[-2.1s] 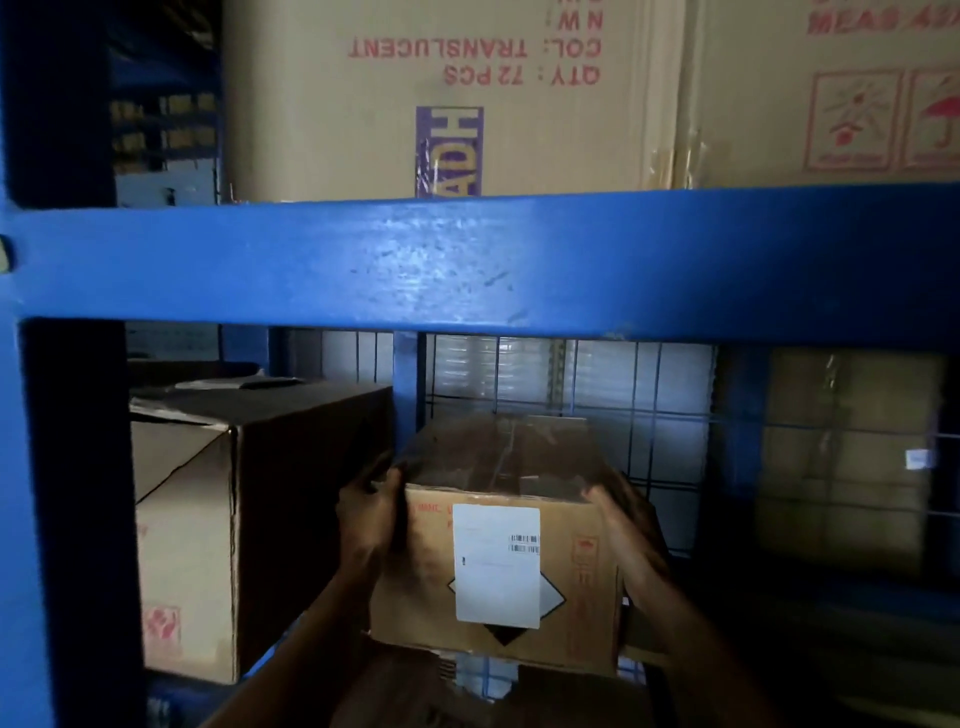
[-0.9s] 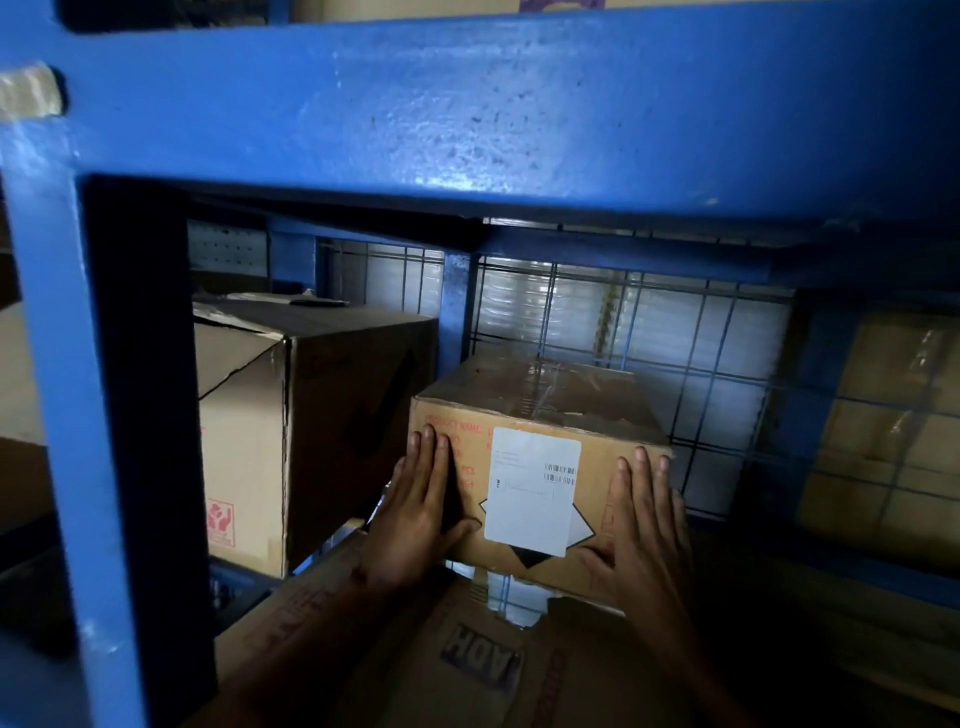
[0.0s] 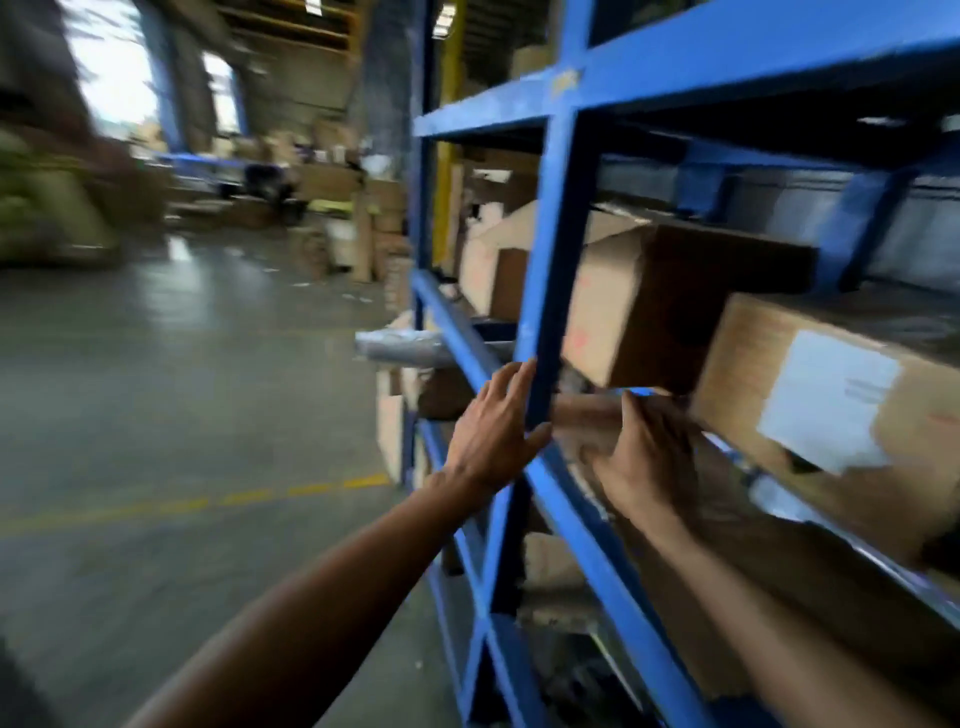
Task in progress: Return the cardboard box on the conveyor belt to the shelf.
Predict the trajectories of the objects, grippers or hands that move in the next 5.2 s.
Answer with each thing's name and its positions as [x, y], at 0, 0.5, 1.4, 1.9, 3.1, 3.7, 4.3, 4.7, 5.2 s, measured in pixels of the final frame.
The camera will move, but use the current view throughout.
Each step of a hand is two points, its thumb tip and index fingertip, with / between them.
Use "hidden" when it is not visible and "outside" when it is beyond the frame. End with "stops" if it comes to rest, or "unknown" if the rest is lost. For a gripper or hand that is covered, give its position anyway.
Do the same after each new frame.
Glodway cardboard box with white label: hidden hidden hidden hidden hidden hidden hidden [676, 700] outside
right hand: [583, 448]/[628, 396] outside unknown

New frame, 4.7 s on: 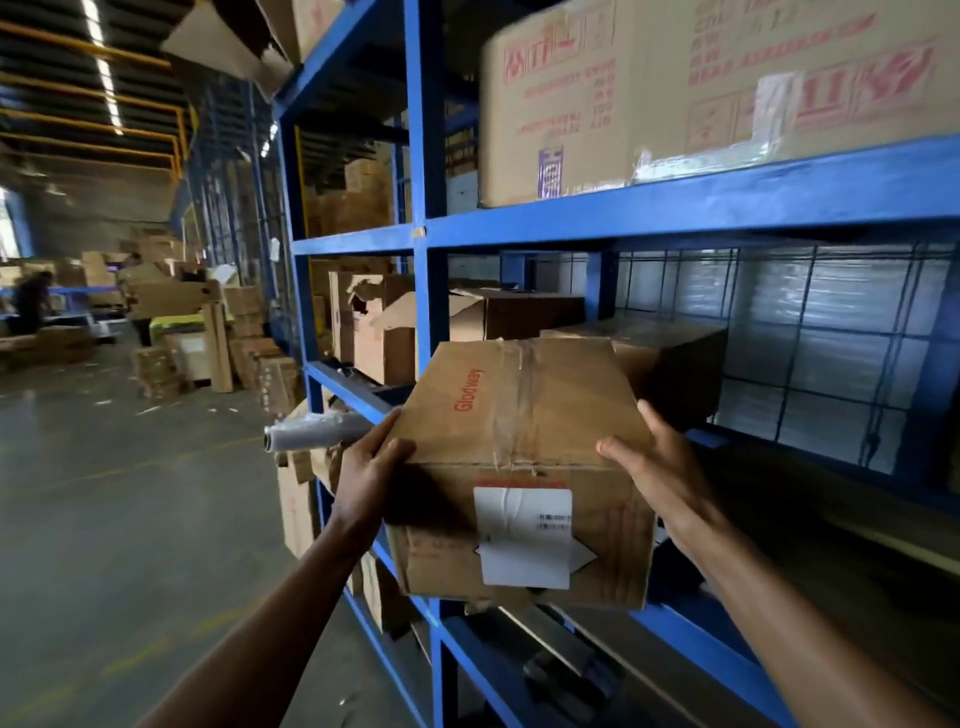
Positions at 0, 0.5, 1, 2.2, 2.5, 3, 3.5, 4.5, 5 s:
Glodway cardboard box with white label: [522, 468] [557, 452] [721, 486] [744, 414] [739, 409] [744, 410] [755, 399] [757, 411] hidden
left hand: [415, 436]/[406, 405] [472, 405]/[473, 377] [606, 401]/[604, 372] [656, 353]/[660, 346] [664, 350]/[659, 336] [689, 460]/[673, 394] [686, 457]/[684, 391] [594, 437]/[585, 395] [265, 651]/[208, 601]
right hand: [592, 438]/[637, 396] [656, 437]/[732, 397] [865, 485]/outside [822, 388]/[900, 370] [810, 383]/[898, 357] [758, 489]/[807, 426] [761, 476]/[810, 443] [671, 467]/[693, 424] [429, 604]/[437, 535]

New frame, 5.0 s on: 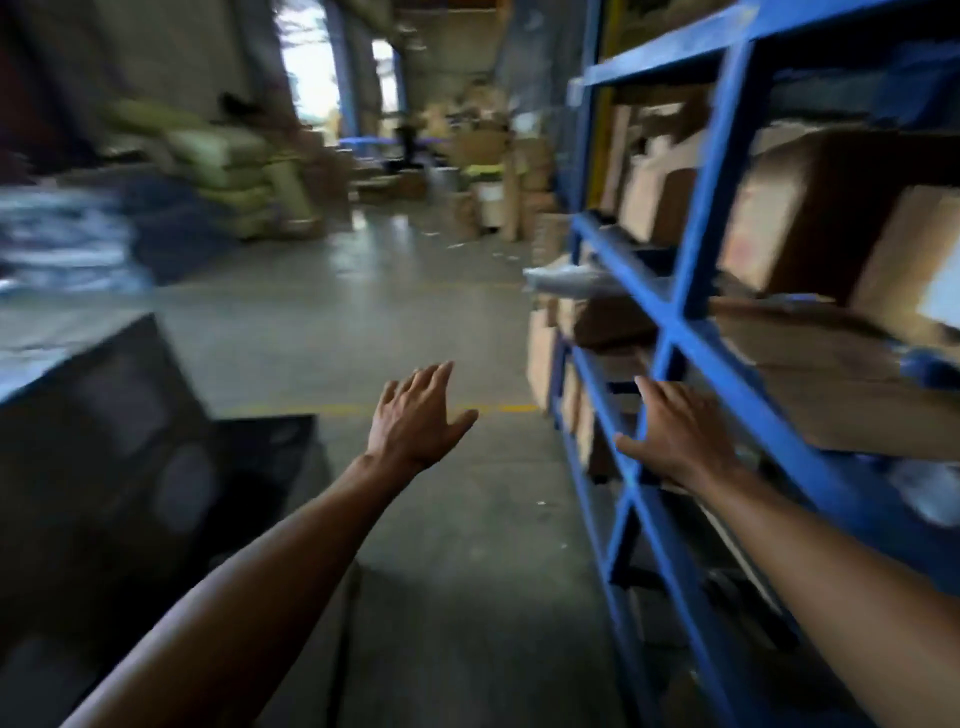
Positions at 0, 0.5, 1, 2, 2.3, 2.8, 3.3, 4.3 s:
worn taped cardboard box with white label: [82, 450] [82, 450] [82, 450] outside outside outside outside outside
left hand: [474, 411]/[446, 363] outside unknown
right hand: [611, 443]/[642, 391] outside/[144, 642] outside outside outside outside outside unknown

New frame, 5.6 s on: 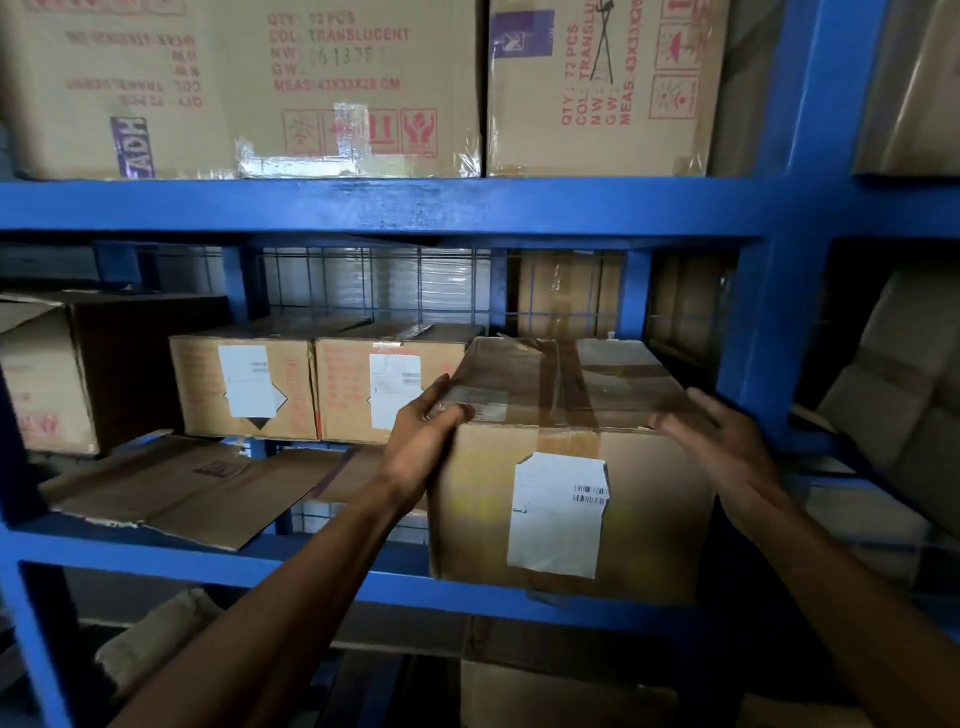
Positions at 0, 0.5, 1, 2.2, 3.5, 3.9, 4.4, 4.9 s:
worn taped cardboard box with white label: [570, 468] [553, 438] [547, 422] [547, 398] [520, 400] stops
left hand: [471, 411]/[454, 377] [475, 382]/[468, 347] [473, 373]/[466, 341] [507, 430]/[480, 376] [415, 455]/[403, 411] [109, 547]/[73, 514] unknown
right hand: [649, 411]/[687, 379] [646, 393]/[681, 364] [625, 382]/[649, 356] [543, 422]/[584, 370] [497, 458]/[526, 424] [232, 511]/[269, 457] outside unknown

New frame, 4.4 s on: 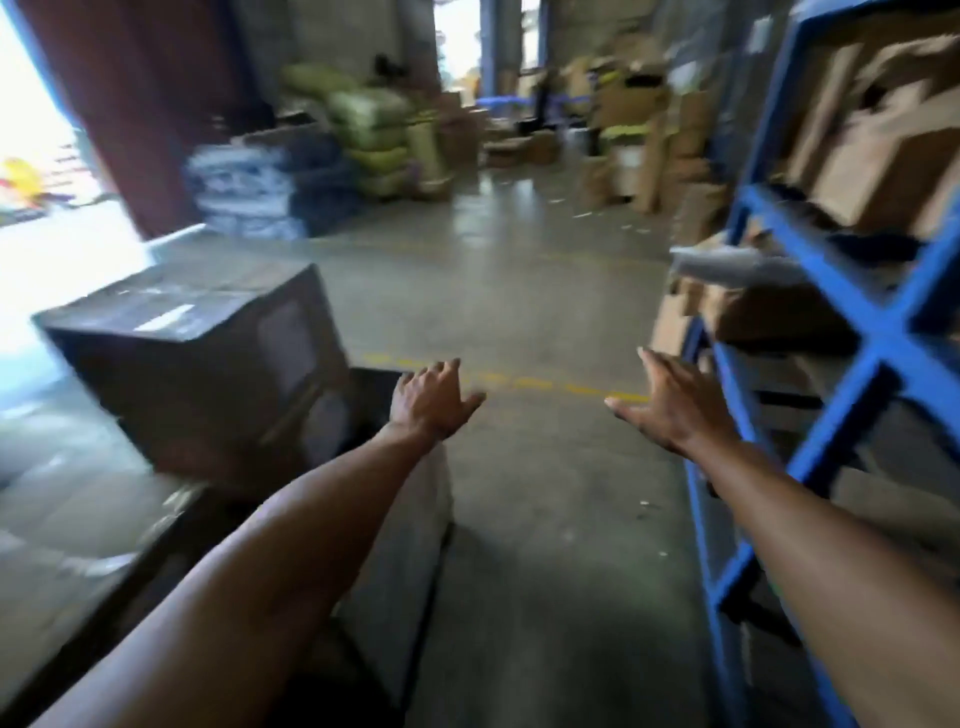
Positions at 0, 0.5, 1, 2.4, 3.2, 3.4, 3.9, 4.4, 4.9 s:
Glodway cardboard box with clear tape: [90, 555] [90, 555] [49, 601] [4, 557] [39, 717] outside outside outside outside
left hand: [487, 393]/[459, 367] [75, 607]/outside [17, 660]/outside outside outside outside outside/[376, 541] [781, 304]/[811, 259] [946, 224]/[954, 199]
right hand: [604, 403]/[645, 353] [289, 510]/[308, 433] [141, 565]/[168, 491] [70, 525]/[106, 467] [92, 722]/[205, 597] outside/[258, 724] outside outside outside

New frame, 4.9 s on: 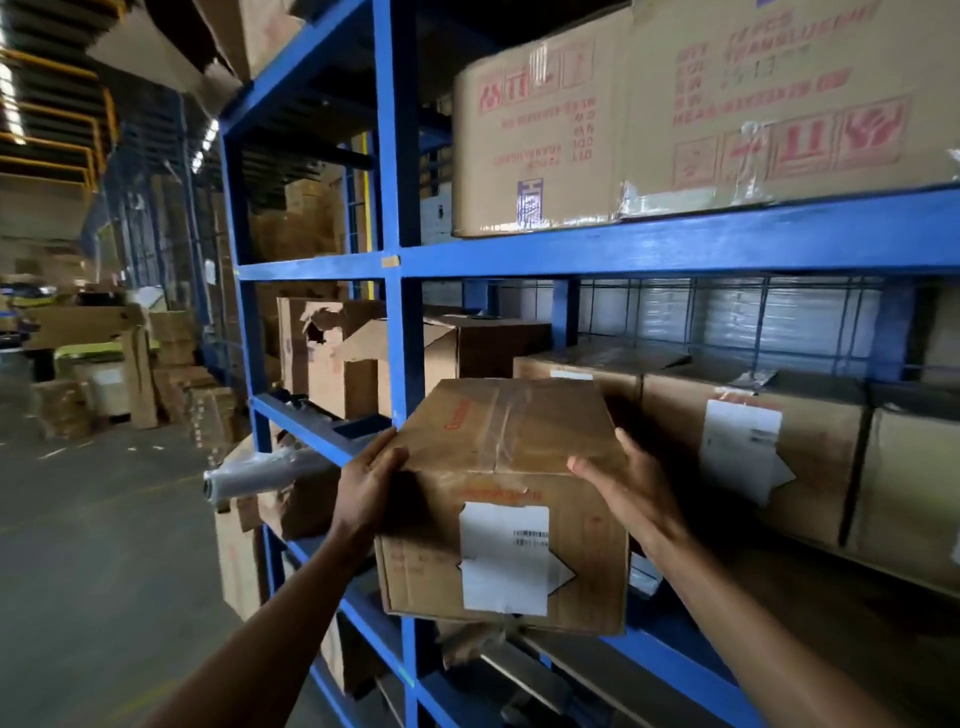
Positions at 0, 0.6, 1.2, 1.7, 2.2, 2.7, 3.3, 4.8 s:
Glodway cardboard box with clear tape: [502, 498] [474, 458] [474, 456] [477, 446] [462, 451] [450, 462] hidden hidden
left hand: [406, 445]/[401, 424] [409, 390]/[418, 384] [426, 509]/[411, 439] [430, 496]/[416, 431] [406, 497]/[395, 435] [225, 560]/[210, 522] outside unknown
right hand: [566, 457]/[613, 420] [500, 438]/[555, 405] [470, 523]/[496, 449] [460, 514]/[491, 448] [439, 519]/[466, 451] [281, 553]/[311, 509] outside unknown

